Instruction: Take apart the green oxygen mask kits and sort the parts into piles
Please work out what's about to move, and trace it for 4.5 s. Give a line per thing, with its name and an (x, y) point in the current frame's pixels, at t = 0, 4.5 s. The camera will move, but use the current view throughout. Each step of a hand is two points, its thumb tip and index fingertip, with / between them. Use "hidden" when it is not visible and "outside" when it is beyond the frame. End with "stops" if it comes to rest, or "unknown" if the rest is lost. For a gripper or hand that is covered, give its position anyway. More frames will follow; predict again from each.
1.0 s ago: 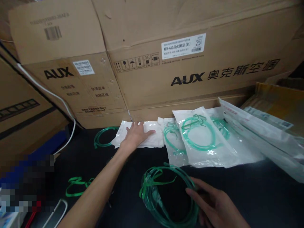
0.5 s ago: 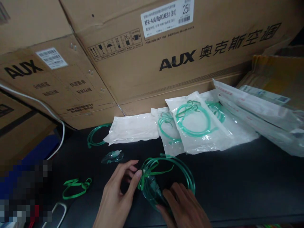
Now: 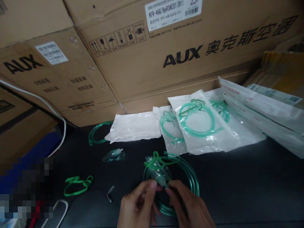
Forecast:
coiled green tubing: (173, 182) (99, 135)
clear green oxygen mask: (158, 171) (128, 180)
green elastic strap: (159, 161) (133, 166)
left hand: (158, 181)/(161, 191) (97, 146)/(102, 142)
right hand: (169, 190)/(162, 189) (152, 189)/(146, 177)

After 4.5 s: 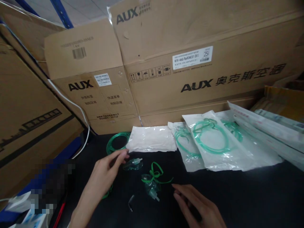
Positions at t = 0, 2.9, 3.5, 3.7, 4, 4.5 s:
clear green oxygen mask: (152, 187) hidden (182, 188) (182, 187) (185, 197) (174, 200)
green elastic strap: (156, 174) (172, 188) (174, 180) (174, 181) (177, 188) (171, 192)
left hand: (126, 152)/(127, 149) (160, 169)/(164, 167) (174, 187)/(179, 183) (172, 189)/(178, 186) (171, 197)/(180, 194) (164, 195)/(172, 193)

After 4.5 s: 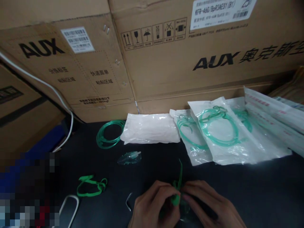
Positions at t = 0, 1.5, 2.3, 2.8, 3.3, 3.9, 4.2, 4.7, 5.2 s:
clear green oxygen mask: (183, 206) (184, 191) (185, 197) (182, 186) (174, 189) (176, 194) (177, 200) (177, 214) (181, 201)
green elastic strap: (176, 193) hidden (170, 187) (169, 197) (148, 197) (97, 188) (96, 193) stops
metal nose clip: hidden hidden hidden hidden (167, 180) (168, 186) (168, 192) (172, 205) (174, 199)
right hand: (185, 196)/(176, 190) (195, 191)/(181, 183) (189, 202)/(177, 188) (196, 194)/(183, 180) (190, 197)/(175, 187) (191, 202)/(176, 188) (190, 203)/(179, 192) (179, 210)/(170, 191) (181, 208)/(176, 189)

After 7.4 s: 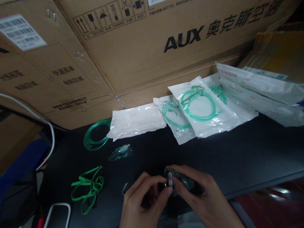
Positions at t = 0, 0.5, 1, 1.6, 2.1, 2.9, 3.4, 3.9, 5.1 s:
clear green oxygen mask: (180, 181) (178, 181) (178, 185) (177, 197) (171, 195) (163, 192) (159, 184) (125, 149) (119, 149)
metal nose clip: (170, 179) (169, 179) (170, 181) (167, 196) (157, 194) (129, 185) (125, 182) (121, 179) (121, 179)
left hand: (166, 187)/(168, 185) (167, 188)/(170, 190) (168, 189)/(172, 192) (171, 208)/(170, 183) (158, 202)/(159, 183) (132, 197)/(133, 192) (122, 201)/(124, 183) (110, 156)/(111, 150) (111, 151)/(112, 148)
right hand: (170, 178)/(163, 169) (169, 182)/(160, 171) (169, 182)/(159, 174) (167, 187)/(162, 182) (173, 204)/(165, 184) (162, 194)/(157, 182) (160, 189)/(155, 172) (128, 149)/(125, 141) unknown

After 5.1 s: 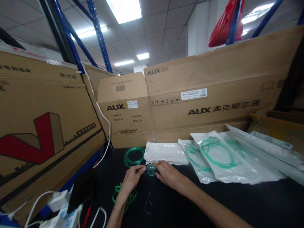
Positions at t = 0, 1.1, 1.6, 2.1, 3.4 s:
metal nose clip: (149, 197) (144, 204) (140, 203) hidden hidden
coiled green tubing: (218, 153) (218, 153) (218, 153) (218, 153) (221, 148)
green oxygen mask with strap: (210, 144) (210, 144) (210, 144) (210, 144) (210, 137)
left hand: (147, 167)/(147, 167) (140, 197)/(144, 203) (130, 206)/(137, 200) (201, 180)/(200, 187) (208, 141)/(207, 148)

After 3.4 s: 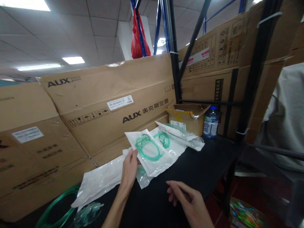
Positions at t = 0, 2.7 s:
coiled green tubing: (149, 149) outside
green oxygen mask with strap: (143, 141) outside
right hand: (171, 183)/(164, 185) (149, 216)/(147, 219)

